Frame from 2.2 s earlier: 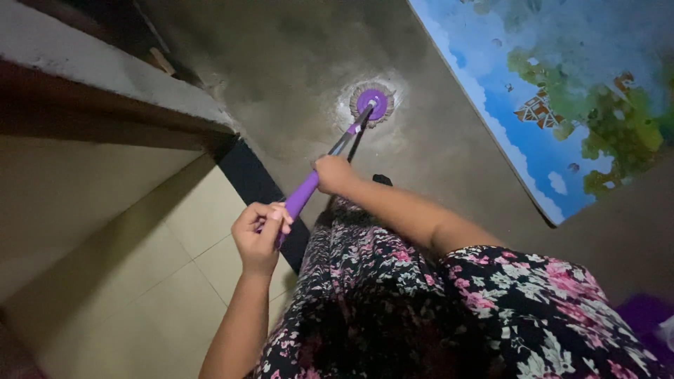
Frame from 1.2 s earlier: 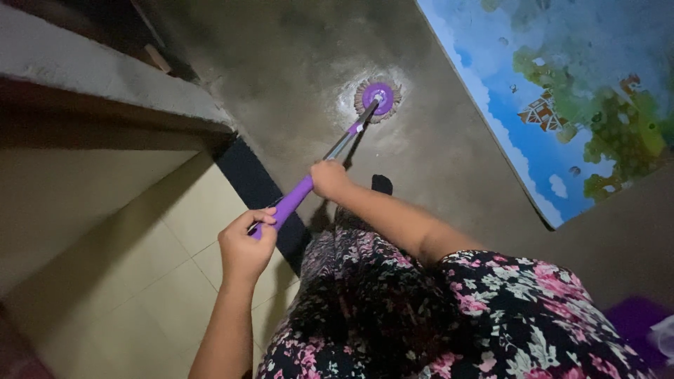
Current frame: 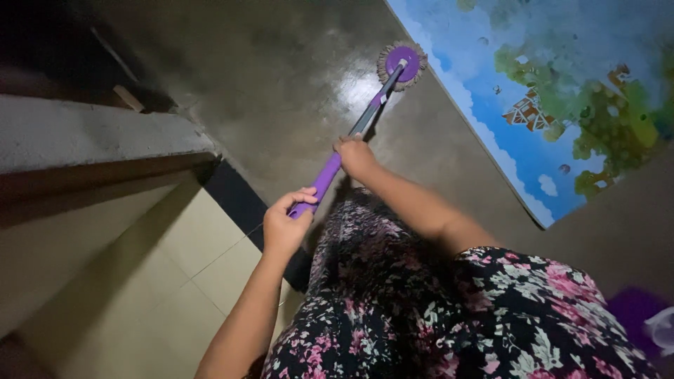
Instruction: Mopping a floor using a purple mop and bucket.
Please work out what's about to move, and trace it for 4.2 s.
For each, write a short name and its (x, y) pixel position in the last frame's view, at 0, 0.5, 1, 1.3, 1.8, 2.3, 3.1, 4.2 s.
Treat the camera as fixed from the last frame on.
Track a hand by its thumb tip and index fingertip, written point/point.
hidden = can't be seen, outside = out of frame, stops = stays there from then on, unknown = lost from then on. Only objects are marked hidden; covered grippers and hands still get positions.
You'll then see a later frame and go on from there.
purple spin mop: (349, 142) (363, 133) (374, 152) (379, 171) (374, 197) (340, 241) (311, 272) (370, 177)
left hand: (308, 211)/(312, 201) (322, 197)/(326, 191) (336, 206)/(334, 209) (342, 225)/(338, 228) (332, 261)/(330, 265) (293, 321)/(292, 326) (261, 367)/(255, 372) (358, 253)/(353, 258)
right hand: (341, 154)/(341, 151) (355, 142)/(356, 140) (364, 152)/(368, 148) (372, 168)/(375, 162) (366, 191)/(369, 186) (339, 230)/(339, 221) (308, 261)/(310, 253) (363, 177)/(364, 171)

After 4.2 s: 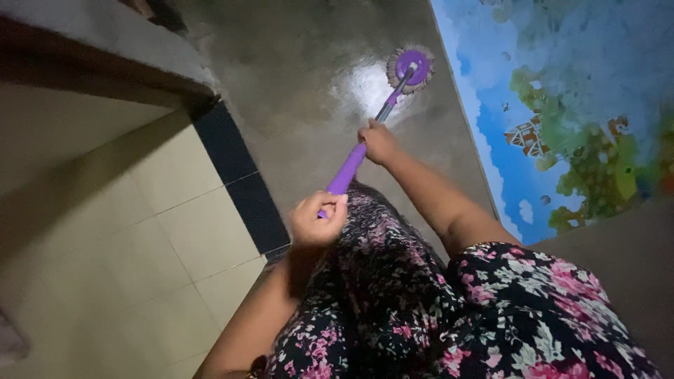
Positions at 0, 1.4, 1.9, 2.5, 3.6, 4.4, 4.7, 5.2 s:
purple spin mop: (370, 138) (312, 193) (286, 227) (264, 265) (275, 257) (234, 222) (241, 229) (258, 270)
left hand: (341, 197)/(335, 200) (288, 275)/(285, 284) (261, 316)/(260, 325) (263, 361)/(266, 367) (305, 358)/(306, 359) (240, 311)/(239, 312) (253, 321)/(256, 323) (278, 361)/(283, 359)
right hand: (361, 144)/(363, 140) (315, 195)/(314, 191) (296, 223)/(298, 217) (274, 257)/(273, 253) (293, 265)/(288, 262) (264, 212)/(263, 209) (269, 214)/(267, 213) (280, 248)/(279, 250)

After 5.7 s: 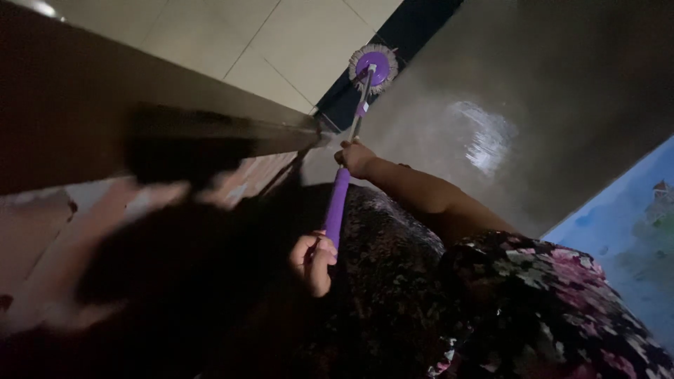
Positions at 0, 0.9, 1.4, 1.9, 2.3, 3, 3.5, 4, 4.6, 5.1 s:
purple spin mop: (348, 159) (313, 196) (344, 173) (359, 148) (362, 157) (343, 183) (350, 172) (398, 156) (459, 128) (452, 145)
left hand: (322, 245)/(325, 256) (273, 267)/(270, 282) (293, 226)/(290, 249) (311, 197)/(304, 217) (325, 234)/(325, 230) (285, 237)/(279, 238) (289, 218)/(280, 223) (324, 199)/(313, 210) (442, 164)/(434, 168) (428, 193)/(420, 199)
right hand: (347, 165)/(343, 163) (321, 196)/(316, 190) (352, 176)/(344, 169) (364, 152)/(357, 146) (360, 157)/(360, 152) (339, 179)/(337, 174) (348, 171)/(344, 166) (389, 157)/(389, 154) (432, 132)/(434, 129) (429, 150)/(428, 145)

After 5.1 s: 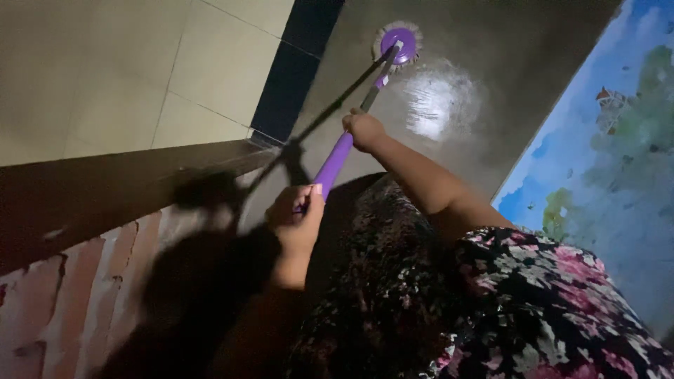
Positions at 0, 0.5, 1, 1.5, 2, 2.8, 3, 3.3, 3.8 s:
purple spin mop: (354, 125) (329, 184) (302, 227) (292, 233) (297, 225) (360, 152) (371, 145) (380, 144) (362, 177)
left hand: (317, 185)/(314, 193) (283, 262)/(286, 272) (230, 305)/(236, 313) (208, 321)/(216, 329) (225, 305)/(228, 322) (287, 228)/(278, 252) (307, 201)/(295, 211) (323, 221)/(331, 217) (308, 253)/(310, 243)
right hand: (352, 133)/(350, 129) (331, 180)/(328, 176) (306, 222)/(302, 217) (288, 234)/(288, 226) (294, 227)/(294, 219) (349, 157)/(352, 154) (360, 148)/(362, 145) (364, 150)/(369, 145) (354, 179)/(356, 172)

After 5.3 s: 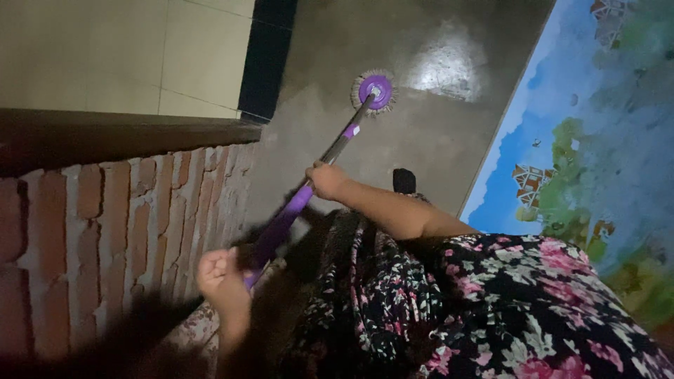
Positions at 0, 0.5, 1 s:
purple spin mop: (316, 180) (367, 142) (415, 103)
left hand: (234, 255)/(232, 257) (307, 196)/(300, 204) (364, 140)/(358, 145)
right hand: (314, 188)/(313, 177) (362, 150)/(358, 142) (398, 115)/(399, 106)

